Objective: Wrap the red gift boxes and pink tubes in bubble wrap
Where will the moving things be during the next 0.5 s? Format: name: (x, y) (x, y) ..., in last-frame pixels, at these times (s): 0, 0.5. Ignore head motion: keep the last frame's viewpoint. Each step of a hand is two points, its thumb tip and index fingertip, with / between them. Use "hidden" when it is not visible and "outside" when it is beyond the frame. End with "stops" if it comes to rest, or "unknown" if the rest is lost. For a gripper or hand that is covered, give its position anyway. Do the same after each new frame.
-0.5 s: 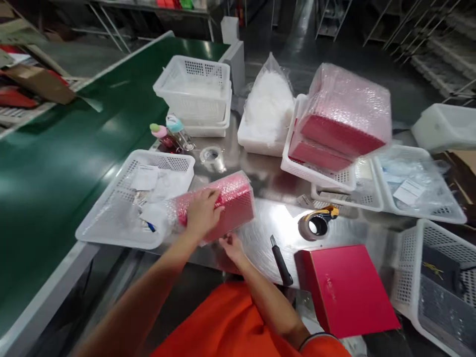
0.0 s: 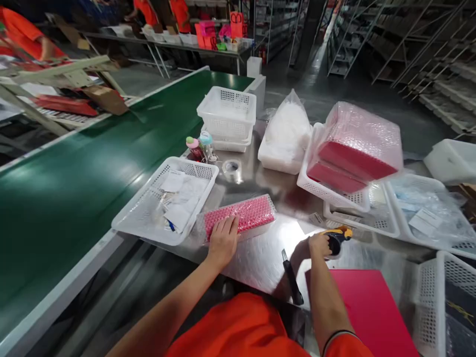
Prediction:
yellow tape dispenser: (332, 240) (286, 258)
right hand: (318, 231)/(325, 237) (299, 260)/(293, 267)

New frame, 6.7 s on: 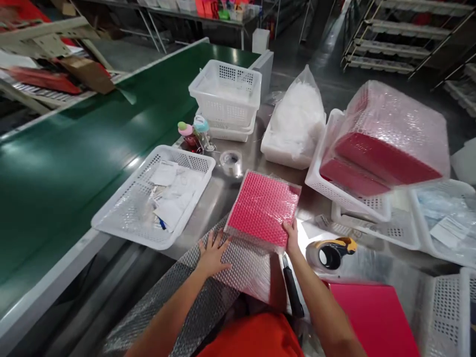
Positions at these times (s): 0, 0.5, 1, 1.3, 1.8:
red gift box in bubble wrap: (264, 208) (270, 197) (239, 226) (241, 230) (234, 237)
long bubble wrap sheet: (201, 283) (195, 277) (171, 303) (163, 308) (159, 316)
left hand: (229, 263)/(230, 238) (207, 284)/(215, 262) (210, 281)/(216, 261) (203, 279)/(208, 257) (198, 275)/(204, 263)
right hand: (283, 221)/(287, 214) (284, 211)/(289, 209) (252, 245)/(256, 240) (251, 250)/(258, 245) (244, 256)/(252, 251)

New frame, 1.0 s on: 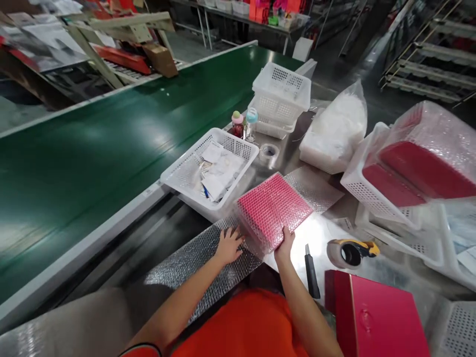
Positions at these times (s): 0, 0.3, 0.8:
red gift box in bubble wrap: (274, 210) (275, 214) (268, 219)
long bubble wrap sheet: (208, 260) (201, 262) (198, 267)
left hand: (240, 252)/(246, 236) (235, 248)/(240, 231) (231, 243)/(236, 235)
right hand: (285, 227)/(287, 225) (284, 231)/(288, 230) (278, 235)/(282, 234)

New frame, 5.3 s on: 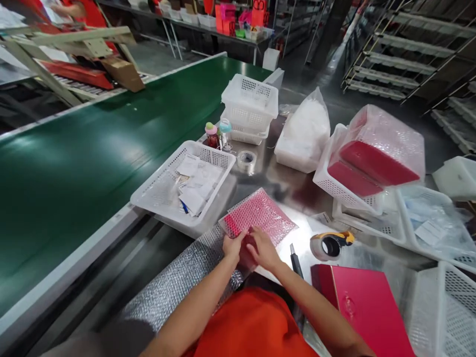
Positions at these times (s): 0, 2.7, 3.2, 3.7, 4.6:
red gift box in bubble wrap: (259, 222) (270, 198) (248, 225) (249, 224) (260, 211)
long bubble wrap sheet: (186, 283) (190, 275) (173, 284) (174, 294) (192, 273)
right hand: (250, 244)/(249, 233) (272, 216)/(288, 191) (245, 253)/(239, 229) (241, 255)/(233, 238) (294, 263)/(299, 260)

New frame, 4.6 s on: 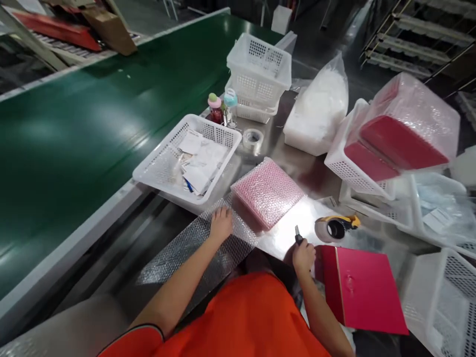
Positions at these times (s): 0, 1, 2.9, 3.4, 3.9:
red gift box in bubble wrap: (268, 192) (268, 192) (262, 194) (273, 184) (278, 177)
black utility knife: (300, 241) (252, 234) (318, 253) stops
long bubble wrap sheet: (201, 248) (192, 255) hidden hidden hidden
left hand: (230, 224)/(230, 210) (226, 226)/(218, 207) (247, 210)/(249, 213) (253, 181)/(248, 186) (279, 180)/(285, 172)
right hand: (300, 243)/(305, 240) (259, 241)/(256, 235) (253, 214)/(247, 202) (254, 200)/(260, 176) (265, 193)/(283, 186)

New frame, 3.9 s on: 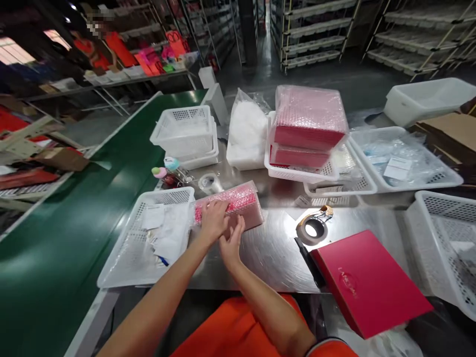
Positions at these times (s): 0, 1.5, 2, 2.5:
yellow tape dispenser: (314, 226) (220, 201) (238, 261) (266, 253)
left hand: (225, 214)/(229, 204) (218, 215)/(215, 197) (221, 225)/(224, 193) (235, 221)/(230, 191)
right hand: (218, 233)/(236, 215) (217, 188)/(222, 197) (235, 267)/(240, 279) (265, 240)/(267, 249)

